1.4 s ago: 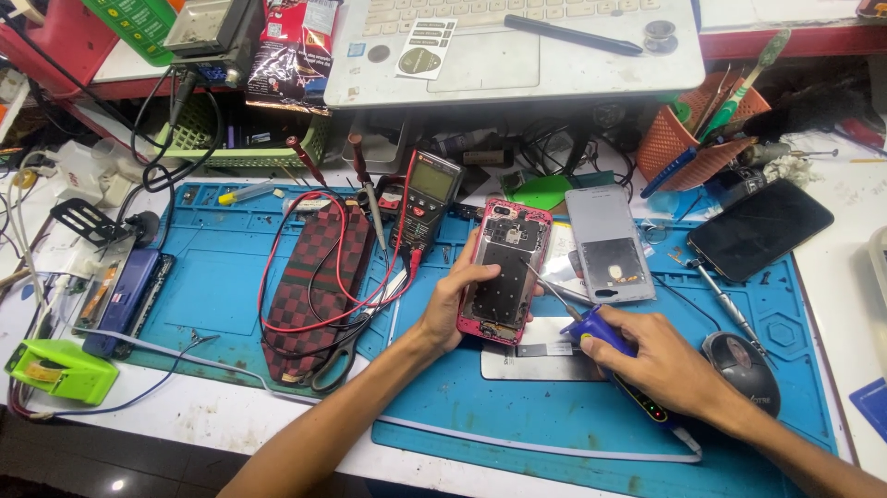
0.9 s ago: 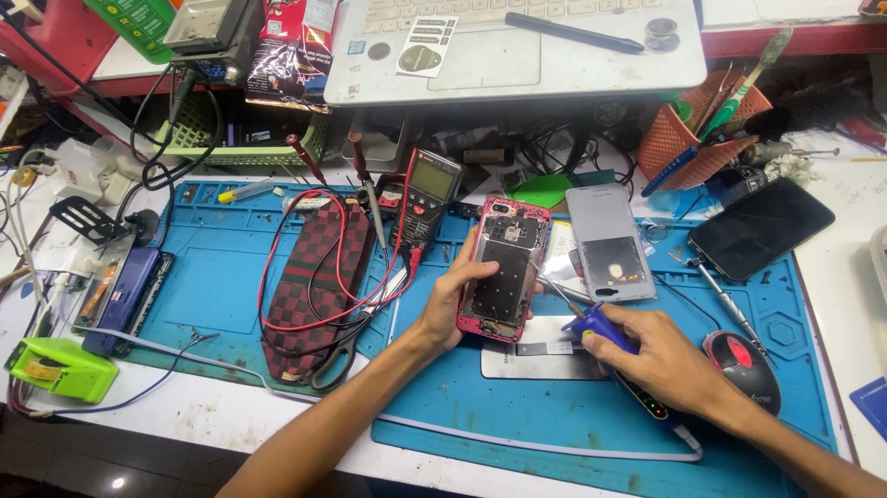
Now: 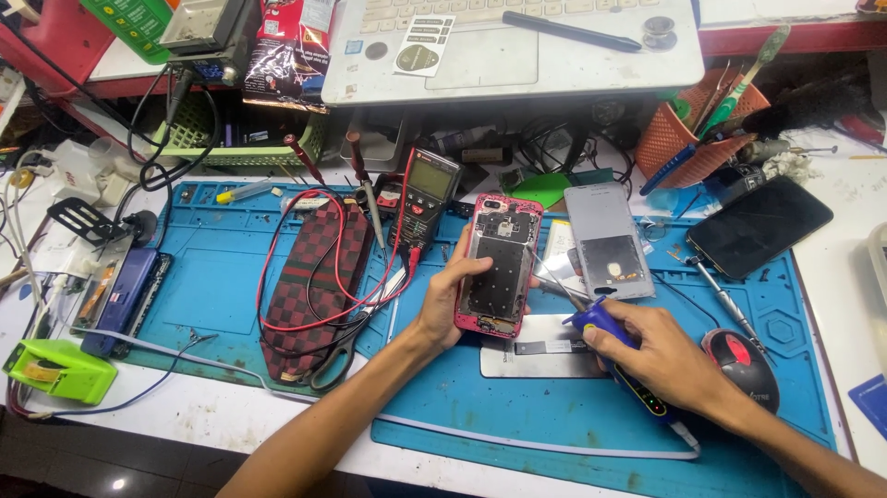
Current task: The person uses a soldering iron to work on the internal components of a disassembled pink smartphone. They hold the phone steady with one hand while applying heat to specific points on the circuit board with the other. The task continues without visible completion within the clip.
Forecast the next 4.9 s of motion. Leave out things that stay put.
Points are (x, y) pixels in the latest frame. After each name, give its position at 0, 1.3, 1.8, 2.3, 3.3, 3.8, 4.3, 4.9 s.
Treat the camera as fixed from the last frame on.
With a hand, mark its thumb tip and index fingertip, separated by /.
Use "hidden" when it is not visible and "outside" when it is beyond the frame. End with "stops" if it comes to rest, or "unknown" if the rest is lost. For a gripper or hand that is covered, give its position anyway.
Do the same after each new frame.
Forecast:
disassembled pink smartphone: (499, 267) (495, 236) stops
left hand: (492, 261)/(501, 220) (492, 249)/(485, 216) stops
right hand: (585, 332)/(586, 344) (583, 338)/(576, 339) (580, 341)/(581, 351) (578, 345)/(578, 350) (581, 338)/(582, 348) (578, 341)/(589, 357) stops

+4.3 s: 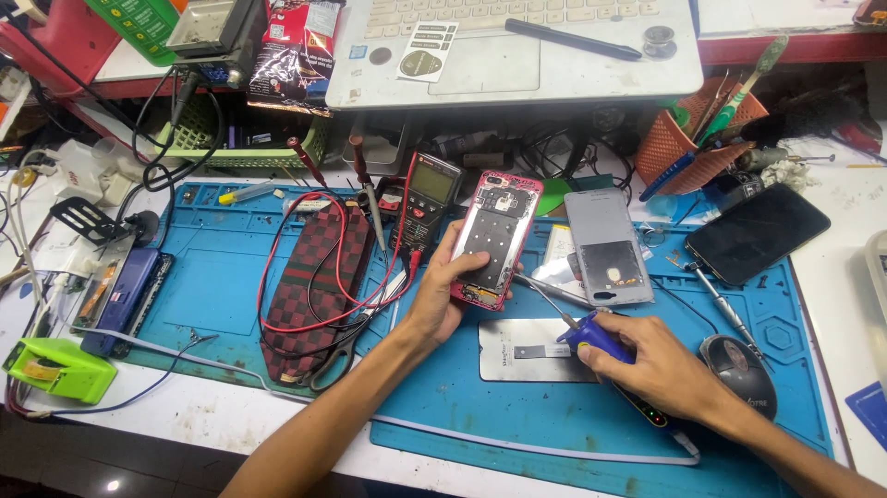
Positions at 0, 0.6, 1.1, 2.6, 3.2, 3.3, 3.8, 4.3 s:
disassembled pink smartphone: (496, 241) (497, 237) (485, 240) (502, 244) (510, 254) (511, 254) (507, 254) (492, 242)
left hand: (488, 255)/(484, 224) (489, 256)/(484, 222) (495, 263)/(474, 206) (500, 265)/(495, 212) (510, 282)/(506, 226) (509, 283)/(505, 225) (506, 276)/(504, 224) (492, 263)/(489, 212)
right hand: (577, 351)/(578, 357) (575, 351)/(580, 363) (584, 339)/(575, 336) (578, 347)/(571, 334) (579, 342)/(591, 357) (579, 342)/(589, 357) (577, 349)/(581, 317) (575, 352)/(574, 335)

